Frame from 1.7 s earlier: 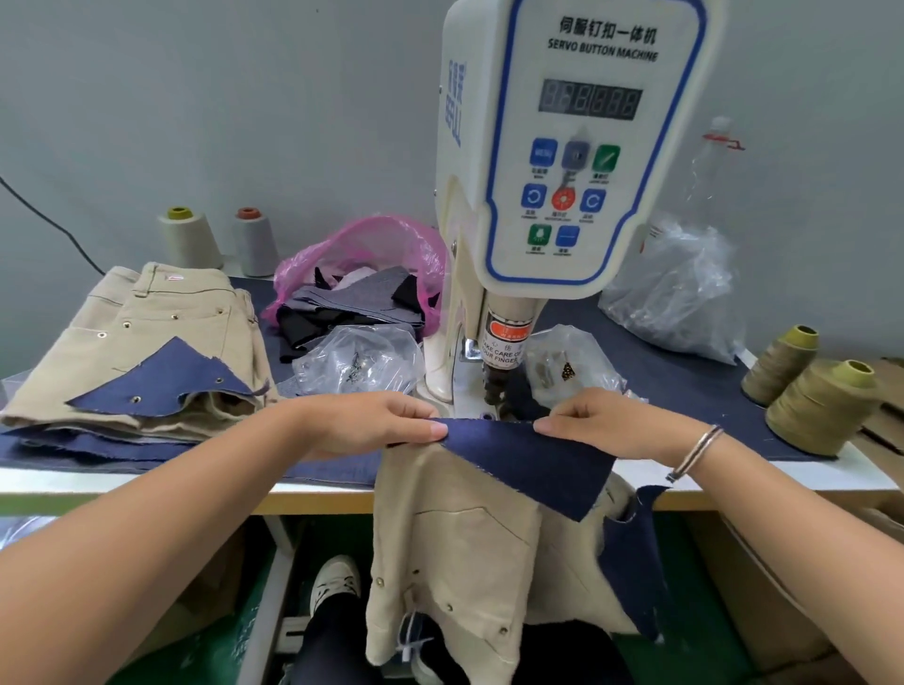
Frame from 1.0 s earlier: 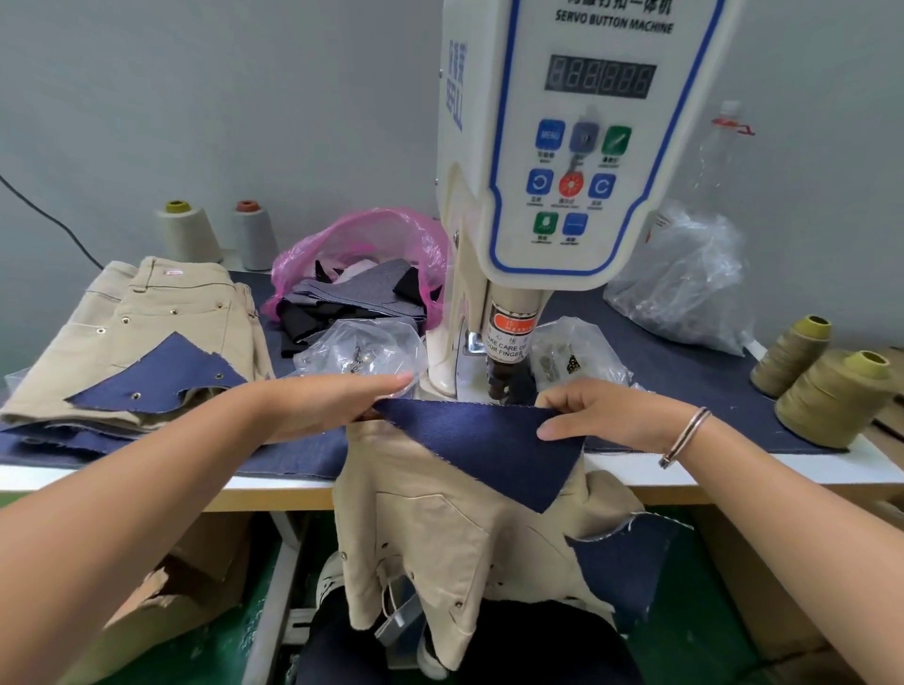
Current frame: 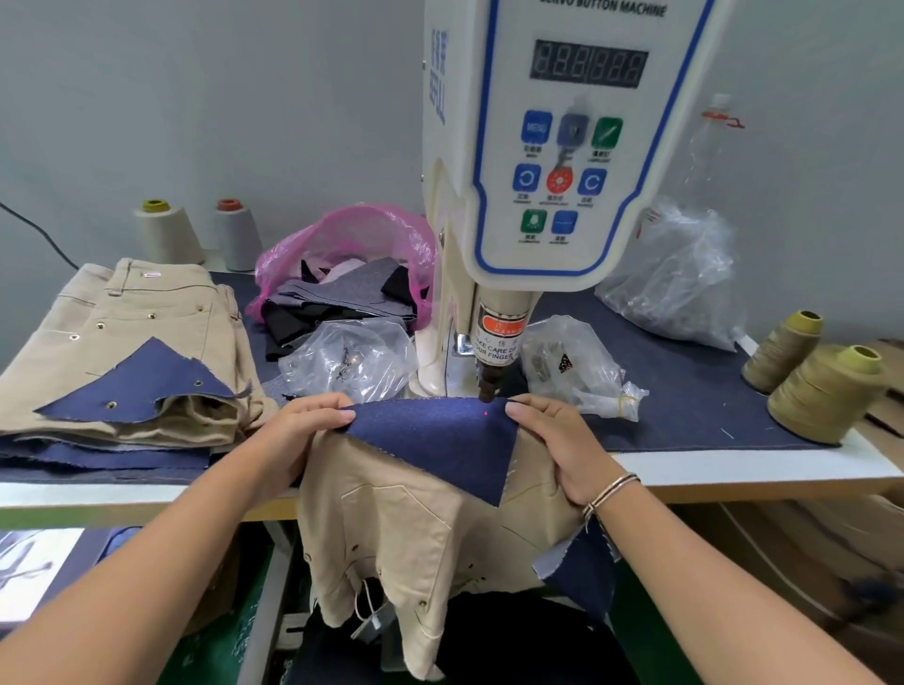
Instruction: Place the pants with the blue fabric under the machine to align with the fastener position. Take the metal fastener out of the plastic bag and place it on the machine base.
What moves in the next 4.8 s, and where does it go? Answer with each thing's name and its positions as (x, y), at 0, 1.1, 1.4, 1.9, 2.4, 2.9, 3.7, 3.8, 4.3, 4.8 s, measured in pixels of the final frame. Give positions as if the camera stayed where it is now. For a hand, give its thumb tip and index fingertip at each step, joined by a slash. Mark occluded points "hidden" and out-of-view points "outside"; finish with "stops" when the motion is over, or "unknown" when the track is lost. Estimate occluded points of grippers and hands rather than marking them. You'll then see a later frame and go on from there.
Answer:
khaki shorts with blue fabric: (438, 508) (447, 512) (457, 512) (434, 527) (432, 530) (435, 533) (433, 536) (429, 534) (423, 538) (407, 533)
left hand: (358, 422)/(345, 428) (381, 415)/(371, 429) (393, 409)/(401, 418) (393, 419)/(398, 425) (395, 418)/(399, 425) (396, 419)/(400, 425) (397, 418)/(399, 425) (397, 417)/(399, 426) (384, 432)/(389, 436) (387, 433)/(390, 438)
right hand: (502, 408)/(492, 411) (532, 408)/(542, 397) (543, 409)/(541, 403) (564, 356)/(565, 346) (562, 356)/(563, 354) (500, 403)/(520, 427) (494, 395)/(487, 406) (497, 406)/(482, 406) (354, 352)/(343, 354) (348, 354)/(338, 344)

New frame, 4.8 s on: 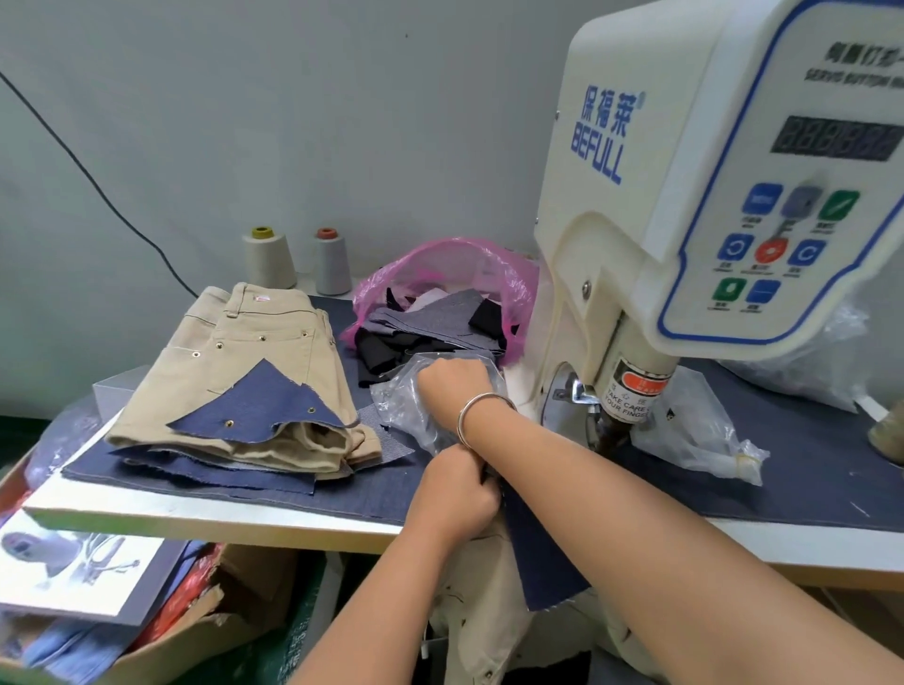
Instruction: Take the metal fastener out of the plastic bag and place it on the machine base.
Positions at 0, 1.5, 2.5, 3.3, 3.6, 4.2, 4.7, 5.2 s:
khaki shorts with blue fabric: (508, 586) (509, 587) (530, 590) (528, 595) (530, 595) (523, 596) (550, 586) (590, 560)
left hand: (487, 476)/(489, 481) (485, 480)/(485, 484) (494, 462)/(497, 469) (492, 462)/(497, 471) (494, 463)/(497, 472) (498, 463)/(509, 477) (563, 472)/(568, 483) (549, 464)/(546, 468)
right hand: (440, 387)/(428, 376) (443, 387)/(437, 385) (595, 459)/(607, 464) (599, 464)/(621, 477) (590, 459)/(613, 472) (627, 477)/(624, 471) (624, 499)/(651, 536) (620, 450)/(621, 466)

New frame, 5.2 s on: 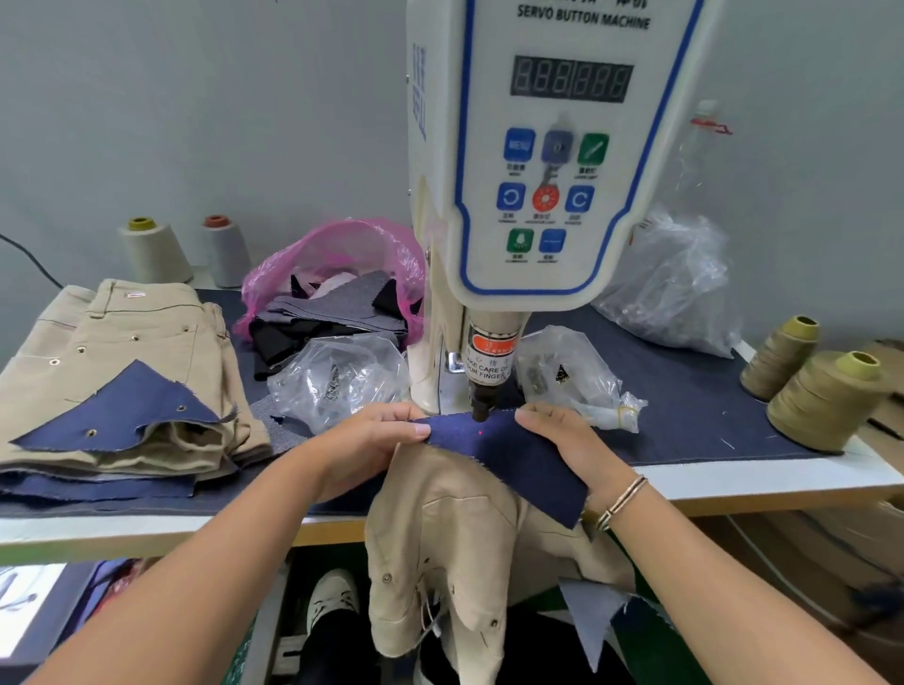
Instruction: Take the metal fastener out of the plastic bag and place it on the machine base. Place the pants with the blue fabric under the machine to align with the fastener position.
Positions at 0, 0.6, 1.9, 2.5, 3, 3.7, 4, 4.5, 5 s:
khaki shorts with blue fabric: (477, 523) (484, 529) (348, 483) (332, 456) (235, 459) (233, 432) (214, 448) (102, 534) (121, 361)
left hand: (432, 435)/(433, 440) (438, 439)/(436, 442) (196, 390)/(188, 463) (261, 400)/(273, 408) (169, 236)/(145, 230) (161, 426)/(112, 311) (13, 457)/(84, 417) (68, 352)/(130, 327) outside/(53, 344)
right hand: (509, 414)/(507, 429) (516, 414)/(514, 431) (372, 272)/(363, 282) (381, 265)/(369, 288) (306, 463)/(394, 283) (155, 166)/(153, 192) (255, 153)/(254, 189) (160, 423)/(112, 442) (126, 214)/(103, 207)

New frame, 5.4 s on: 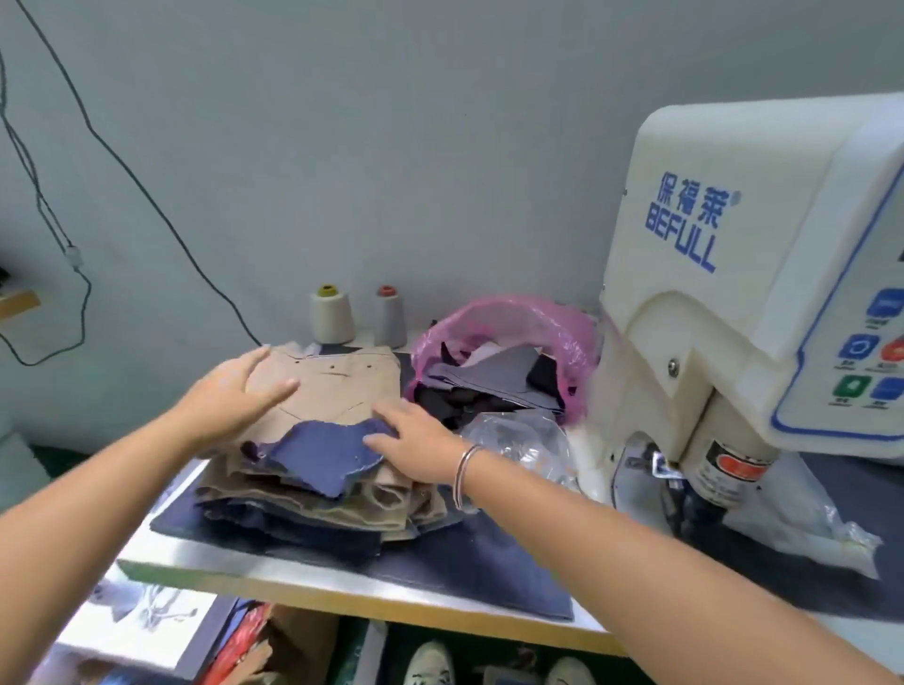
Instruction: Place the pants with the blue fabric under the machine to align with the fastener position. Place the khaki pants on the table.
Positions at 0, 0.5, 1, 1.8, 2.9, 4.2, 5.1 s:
metal fastener stud: hidden hidden hidden hidden (487, 452) (675, 537) (668, 543)
left hand: (291, 385)/(264, 348) (401, 409)/(420, 402) (477, 465)/(474, 458) (480, 453)/(476, 462) (486, 453)/(492, 456) (678, 538)/(693, 551) (564, 514)/(589, 523)
right hand: (366, 433)/(376, 396) (496, 533)/(467, 514) (779, 550)/(764, 555) (771, 548)/(751, 547) (772, 550)/(752, 548) (772, 548)/(752, 546) (761, 455)/(757, 457)

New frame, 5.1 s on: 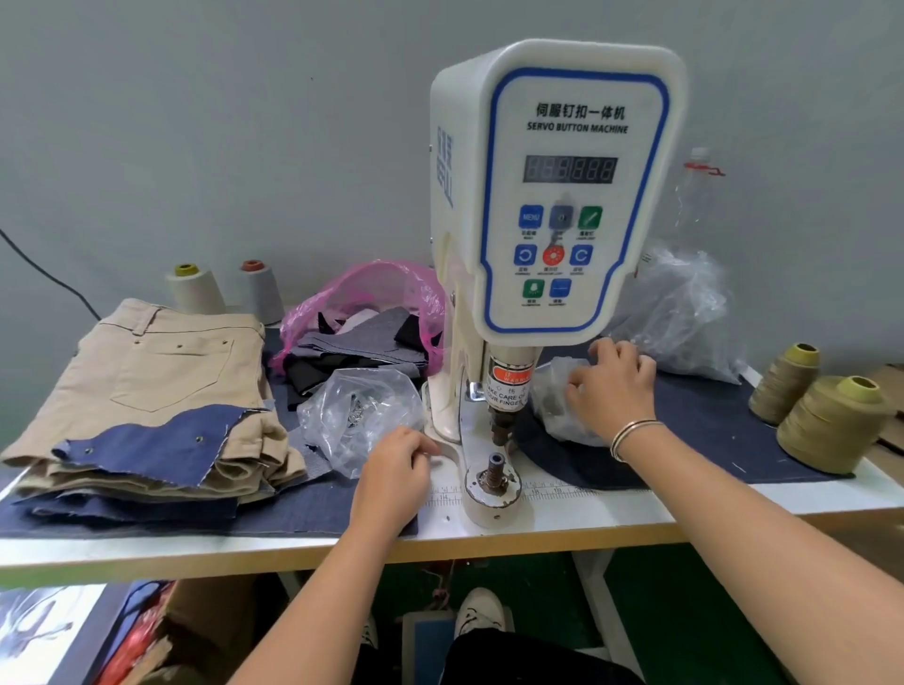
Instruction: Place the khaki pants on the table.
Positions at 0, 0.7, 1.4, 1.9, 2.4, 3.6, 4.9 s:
metal fastener cap: hidden hidden hidden (539, 423) (501, 448) hidden hidden
right hand: (577, 377)/(578, 380) (568, 397)/(564, 389) (561, 395)/(563, 395) (538, 424)/(536, 425) (492, 454)/(497, 459) unknown

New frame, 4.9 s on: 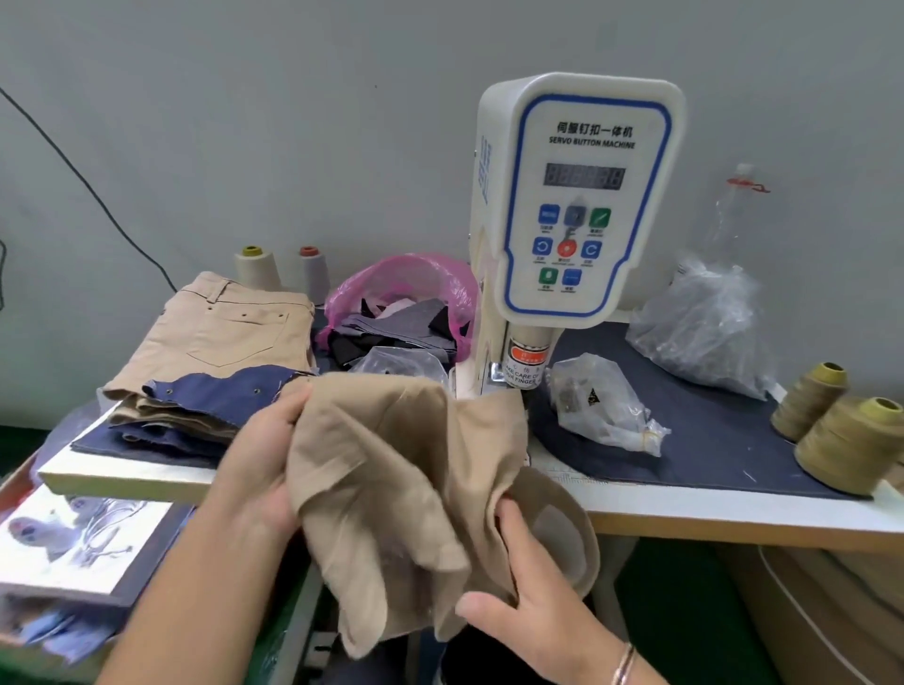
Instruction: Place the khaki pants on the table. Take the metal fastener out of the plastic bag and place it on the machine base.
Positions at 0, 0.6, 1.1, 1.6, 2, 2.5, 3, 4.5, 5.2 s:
plain khaki shorts: hidden (428, 471) (439, 484) (363, 437) (280, 464) (429, 494) (490, 529) (478, 522) (479, 512)

